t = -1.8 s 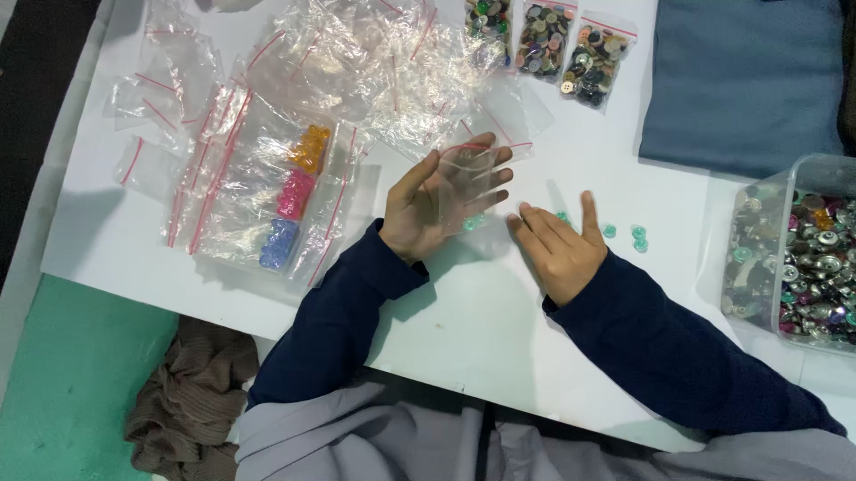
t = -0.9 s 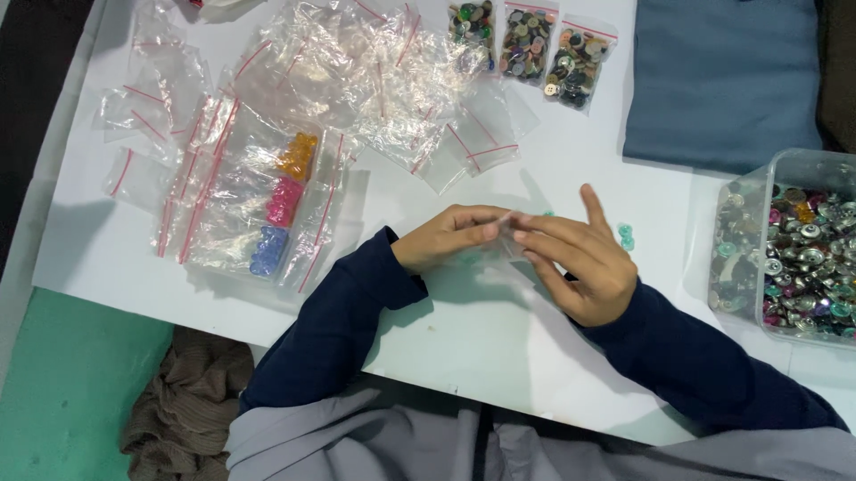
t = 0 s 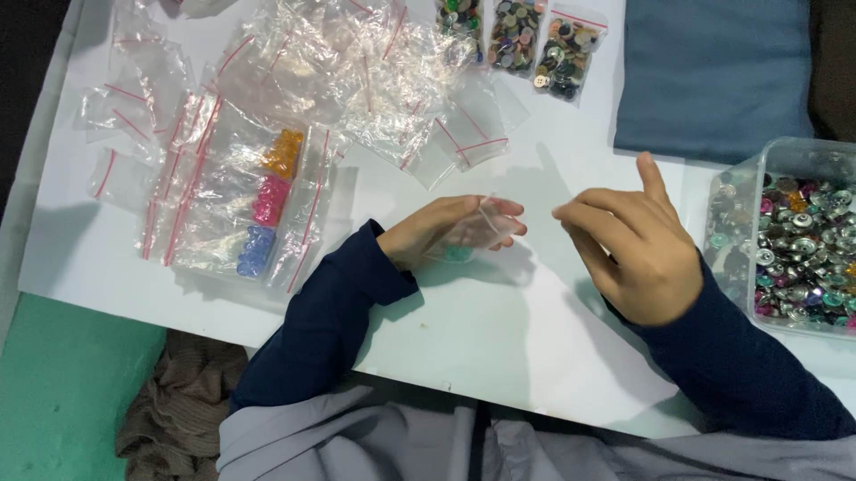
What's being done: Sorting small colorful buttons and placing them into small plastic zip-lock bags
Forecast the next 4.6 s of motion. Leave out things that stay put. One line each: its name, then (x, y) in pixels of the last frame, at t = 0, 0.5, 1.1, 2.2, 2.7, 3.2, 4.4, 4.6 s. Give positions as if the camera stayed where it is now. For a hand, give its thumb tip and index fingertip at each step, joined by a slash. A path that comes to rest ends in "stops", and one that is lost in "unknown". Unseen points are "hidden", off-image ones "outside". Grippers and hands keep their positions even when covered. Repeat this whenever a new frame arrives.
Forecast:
small clear zip-lock bag with red seal: (472, 231) (503, 246) (514, 197) (542, 249) (527, 220) (525, 219) (528, 224) (578, 184)
left hand: (480, 200)/(519, 212) (515, 223)/(549, 238) (507, 148)/(555, 160) (554, 223)/(584, 223) (522, 176)/(567, 187) (516, 177)/(565, 185) (502, 182)/(561, 176) (553, 224)/(556, 184)
right hand: (573, 217)/(560, 211) (548, 249)/(534, 223) (595, 277)/(568, 217) (589, 237)/(589, 215) (625, 215)/(615, 177) (602, 229)/(597, 217) (529, 250)/(538, 239) (569, 211)/(573, 199)

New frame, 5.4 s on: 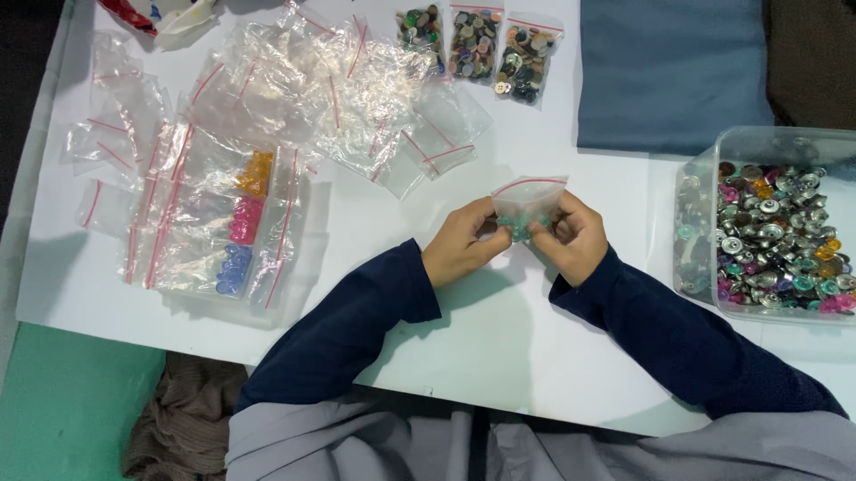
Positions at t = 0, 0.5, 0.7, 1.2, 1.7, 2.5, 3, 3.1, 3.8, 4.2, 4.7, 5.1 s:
small clear zip-lock bag with red seal: (527, 208) (525, 195) (527, 197) (535, 201) (537, 203) (542, 196) (551, 205) (550, 206) (536, 199) (547, 202) (531, 207) (525, 195)
left hand: (512, 230)/(518, 218) (508, 222)/(506, 226) (512, 220)/(507, 228) (519, 236)/(518, 203) (523, 241)/(520, 214) (524, 237)/(514, 212) (527, 242)/(520, 211) (526, 239)/(521, 208) (513, 222)/(511, 215) (520, 228)/(518, 211) (511, 213)/(507, 217) (507, 205)/(501, 195)
right hand: (529, 222)/(531, 210) (533, 220)/(531, 213) (535, 215)/(533, 207) (537, 217)/(536, 202) (536, 223)/(537, 206) (537, 223)/(535, 201) (536, 227)/(544, 205) (538, 225)/(545, 203) (551, 209)/(543, 201) (539, 215)/(536, 208) (541, 210)/(534, 209) (533, 220)/(539, 198)

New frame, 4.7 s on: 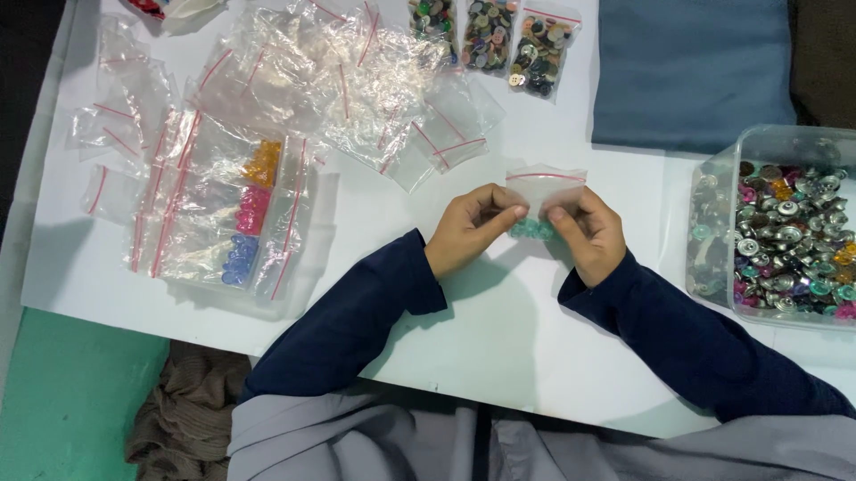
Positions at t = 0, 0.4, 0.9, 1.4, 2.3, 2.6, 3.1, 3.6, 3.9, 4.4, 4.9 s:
small clear zip-lock bag with red seal: (542, 204) (536, 193) (532, 193) (529, 195) (534, 193) (541, 184) (545, 180) (547, 187) (549, 193) (547, 200) (548, 204)
left hand: (522, 211)/(517, 215) (518, 203)/(511, 192) (527, 231)/(526, 203) (526, 231)/(526, 210) (530, 232)/(526, 214) (528, 224)/(526, 214) (524, 217)/(524, 214) (526, 217)/(528, 212) (524, 215)/(531, 199) (524, 217)/(528, 210) (529, 218)/(525, 217)
right hand: (552, 208)/(545, 207) (543, 218)/(550, 196) (556, 212)/(552, 199) (545, 215)/(548, 209) (534, 231)/(538, 208) (542, 222)/(550, 204) (540, 224)/(544, 205) (552, 222)/(548, 205) (551, 214)/(556, 207) (549, 215)/(555, 201) (527, 232)/(542, 204)

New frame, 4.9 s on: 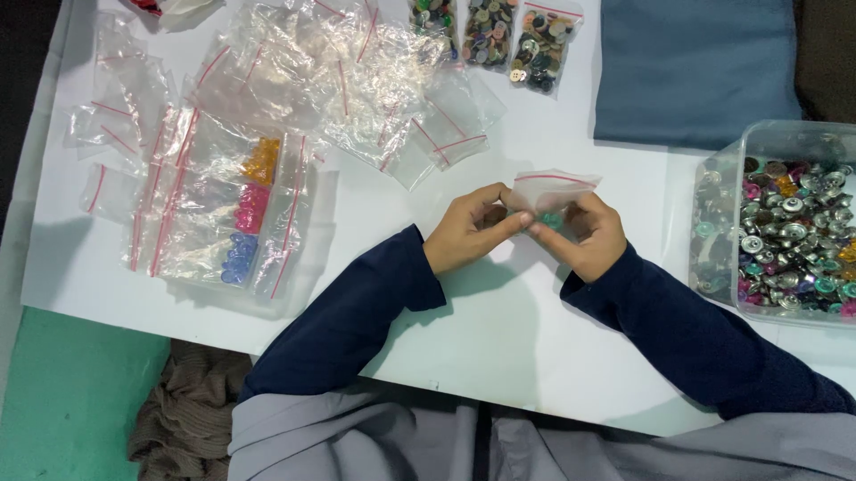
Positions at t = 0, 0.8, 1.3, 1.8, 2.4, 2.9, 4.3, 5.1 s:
small clear zip-lock bag with red seal: (547, 200) (550, 196) (529, 188) (520, 191) (526, 209) (546, 198) (542, 191) (538, 224)
left hand: (529, 215)/(525, 214) (526, 218)/(528, 201) (524, 226)/(527, 204) (530, 238)/(530, 215) (535, 249)/(521, 234) (533, 233)/(534, 217) (535, 235)/(524, 223) (532, 239)/(529, 213)
right hand: (526, 230)/(542, 201) (536, 234)/(553, 204) (525, 231)/(547, 204) (538, 221)/(540, 204) (532, 225)/(530, 221) (547, 213)/(543, 210) (547, 215)/(551, 202) (537, 229)/(539, 206)

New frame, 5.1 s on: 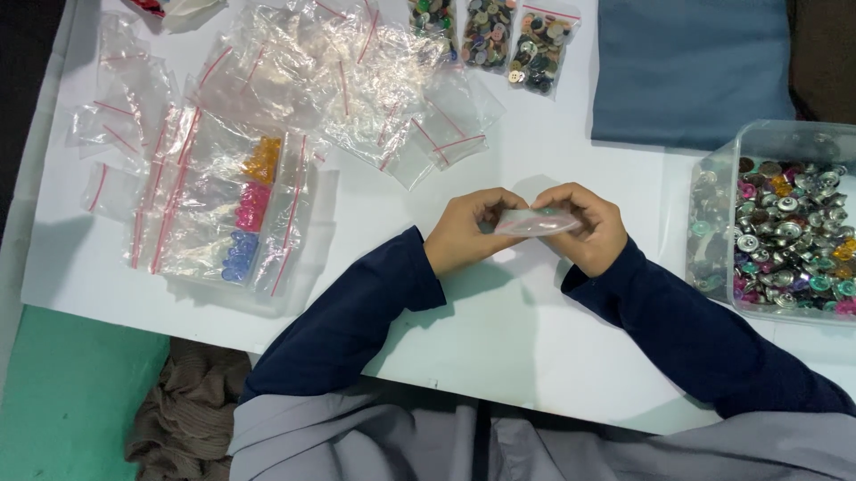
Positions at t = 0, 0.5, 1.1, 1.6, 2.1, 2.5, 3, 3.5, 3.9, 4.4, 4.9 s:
small clear zip-lock bag with red seal: (536, 222) (527, 197) (525, 197) (530, 202) (528, 204) (534, 206) (523, 233) (520, 238) (516, 239) (446, 233) (210, 220)
left hand: (531, 236)/(527, 211) (524, 211)/(520, 204) (522, 210)/(522, 201) (520, 207)/(509, 210) (520, 203)/(520, 201) (523, 208)/(528, 204) (509, 203)/(522, 216) (509, 205)/(521, 217) (505, 206)/(517, 228) (433, 280)/(417, 242) (180, 259)/(144, 256)
right hand: (535, 226)/(537, 204) (537, 215)/(536, 202) (544, 207)/(538, 207) (540, 213)/(545, 212) (545, 207)/(556, 186) (538, 215)/(544, 189) (544, 198)/(533, 207) (539, 198)/(533, 214) (544, 200)/(530, 216) (468, 245)/(466, 228) (214, 214)/(214, 191)

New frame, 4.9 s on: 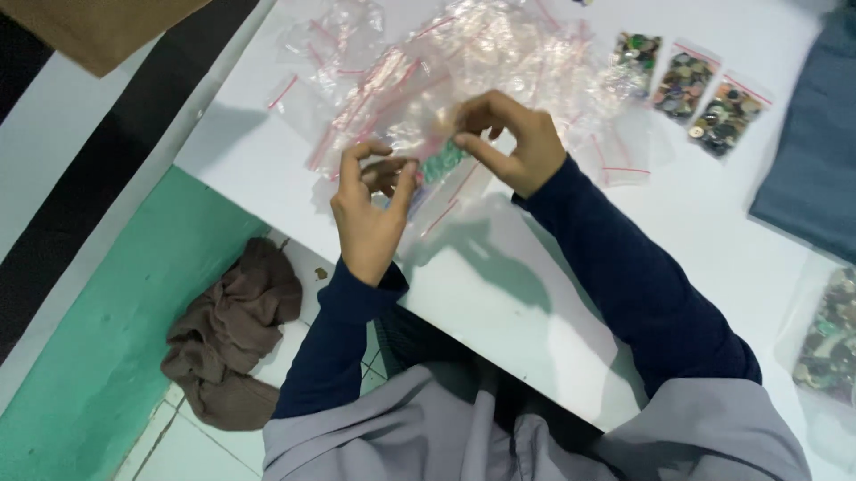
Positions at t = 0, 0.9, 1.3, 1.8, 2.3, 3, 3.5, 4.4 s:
small clear zip-lock bag with red seal: (431, 144) (408, 150) (415, 151) (416, 138) stops
left hand: (414, 165)/(390, 151) (429, 165)/(405, 155) (432, 172)/(403, 161) (514, 210)/(505, 196) (602, 272)/(604, 254) outside (825, 367)/outside outside
right hand: (449, 140)/(459, 121) (440, 143)/(430, 134) (443, 148)/(430, 131) (515, 195)/(511, 180) (629, 271)/(632, 252) outside (834, 396)/outside outside

